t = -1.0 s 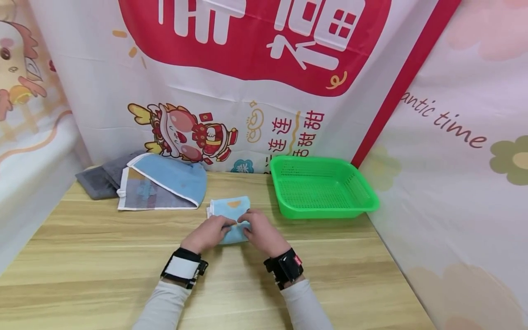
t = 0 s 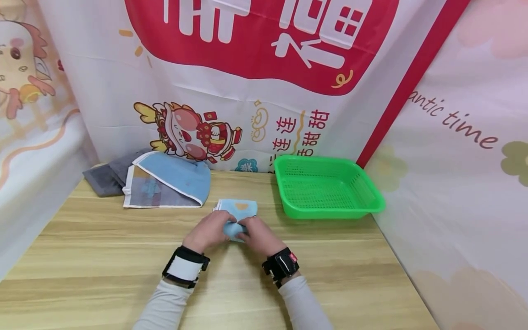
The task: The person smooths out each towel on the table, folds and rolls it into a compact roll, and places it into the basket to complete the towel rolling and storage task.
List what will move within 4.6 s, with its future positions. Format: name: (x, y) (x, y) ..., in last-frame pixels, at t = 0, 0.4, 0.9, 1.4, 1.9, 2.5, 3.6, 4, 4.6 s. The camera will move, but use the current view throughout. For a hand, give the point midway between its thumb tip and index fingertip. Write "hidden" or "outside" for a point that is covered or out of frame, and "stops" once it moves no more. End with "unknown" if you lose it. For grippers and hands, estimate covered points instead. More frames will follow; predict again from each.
light blue cartoon towel: (237, 218) (235, 220) (236, 220) (232, 216) (233, 213) (230, 219) (231, 212) (253, 190) (287, 164)
left hand: (229, 228) (233, 226) (231, 220) (225, 224) (226, 214) (229, 212) (214, 201) (214, 202) (213, 205)
right hand: (232, 233) (235, 229) (238, 232) (234, 226) (233, 218) (230, 213) (233, 220) (251, 197) (284, 170)

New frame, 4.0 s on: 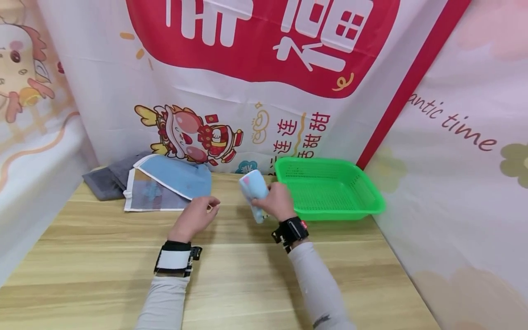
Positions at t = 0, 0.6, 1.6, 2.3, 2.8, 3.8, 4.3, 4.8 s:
light blue cartoon towel: (255, 192) (288, 166) (292, 186) (292, 187) (290, 188) (295, 187) stops
left hand: (216, 205) (215, 207) (211, 207) (209, 207) (210, 209) (203, 203) (200, 197) (196, 182)
right hand: (253, 200) (286, 172) (292, 190) (288, 191) (285, 178) (274, 193) (269, 195) (266, 198)

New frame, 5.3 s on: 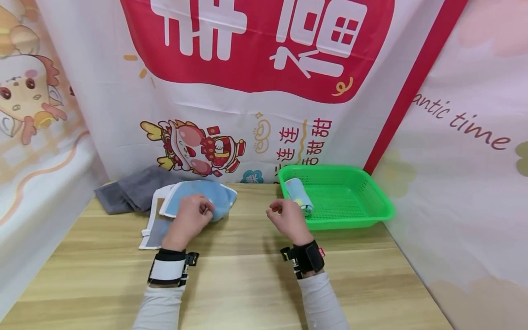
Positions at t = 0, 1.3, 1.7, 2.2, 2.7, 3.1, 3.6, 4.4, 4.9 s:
blue panda towel with striped back: (186, 209) (221, 238) (221, 242) (229, 225) (236, 253) (225, 257) (229, 259) (227, 259) (228, 255)
left hand: (208, 210) (219, 218) (220, 234) (213, 213) (202, 236) (190, 242) (187, 255) (192, 243) (194, 246)
right hand: (264, 209) (232, 232) (230, 229) (249, 216) (248, 239) (246, 237) (256, 247) (252, 241) (265, 226)

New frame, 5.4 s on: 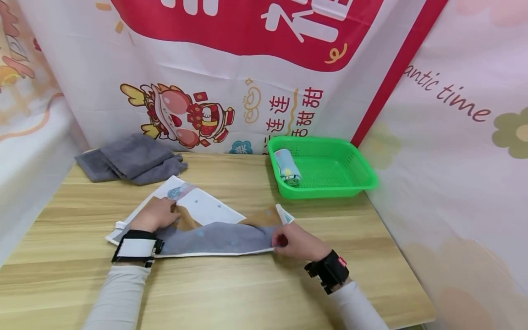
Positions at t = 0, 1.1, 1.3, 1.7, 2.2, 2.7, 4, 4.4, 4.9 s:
blue panda towel with striped back: (205, 225) (205, 229) (207, 234) (208, 234) (222, 234) (222, 234) (218, 233) (221, 225) (228, 215)
right hand: (270, 246) (270, 224) (273, 239) (273, 219) (277, 206) (278, 206) (283, 200) (287, 190) (294, 178)

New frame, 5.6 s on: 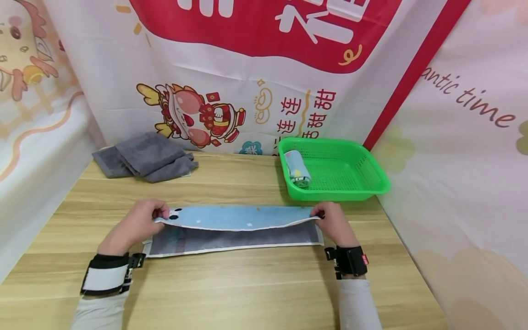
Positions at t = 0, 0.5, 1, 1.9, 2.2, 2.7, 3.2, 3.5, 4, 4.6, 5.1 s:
left hand: (160, 222) (167, 223) (172, 233) (180, 224) (173, 244) (170, 245) (170, 246) (170, 248) (170, 244) (175, 248) (172, 227)
right hand: (308, 220) (307, 233) (303, 235) (296, 230) (297, 233) (297, 232) (297, 232) (297, 232) (297, 232) (297, 231) (298, 225)

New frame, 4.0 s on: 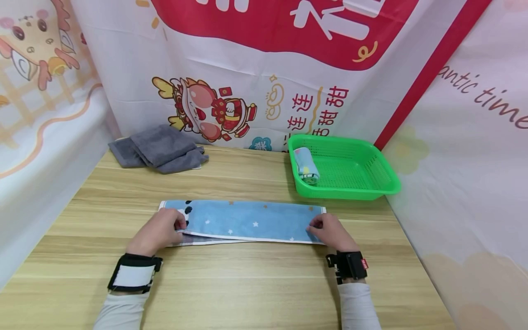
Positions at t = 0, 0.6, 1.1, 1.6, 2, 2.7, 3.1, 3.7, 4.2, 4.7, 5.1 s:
blue panda towel with striped back: (243, 222) (241, 224) (243, 222) (264, 219) (267, 219) (266, 219) (267, 219) (273, 220) (268, 219) (260, 218) (254, 218)
left hand: (179, 233) (184, 237) (182, 218) (202, 212) (208, 211) (215, 213) (212, 215) (216, 216) (216, 217) (217, 216) (228, 200)
right hand: (303, 228) (304, 228) (305, 222) (324, 225) (331, 221) (333, 228) (334, 216) (338, 201) (312, 186) (279, 181) (261, 179)

